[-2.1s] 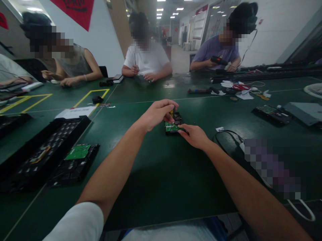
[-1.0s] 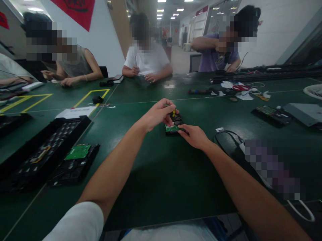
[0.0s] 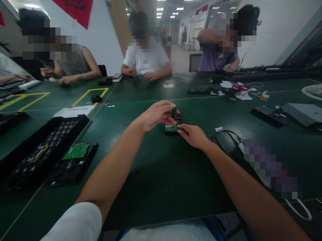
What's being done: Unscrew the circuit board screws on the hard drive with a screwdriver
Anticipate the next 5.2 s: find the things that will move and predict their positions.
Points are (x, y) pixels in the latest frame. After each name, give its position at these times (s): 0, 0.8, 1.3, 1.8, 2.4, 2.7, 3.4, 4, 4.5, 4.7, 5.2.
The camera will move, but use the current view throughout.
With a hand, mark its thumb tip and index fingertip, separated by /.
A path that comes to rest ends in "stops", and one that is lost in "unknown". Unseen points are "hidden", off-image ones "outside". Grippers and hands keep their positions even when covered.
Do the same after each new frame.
left hand: (177, 106)/(175, 107) (178, 105)/(176, 110) (174, 105)/(177, 112) (173, 106)/(176, 114) (173, 107)/(175, 115) (171, 105)/(176, 115) (170, 103)/(175, 114) (172, 105)/(175, 115) stops

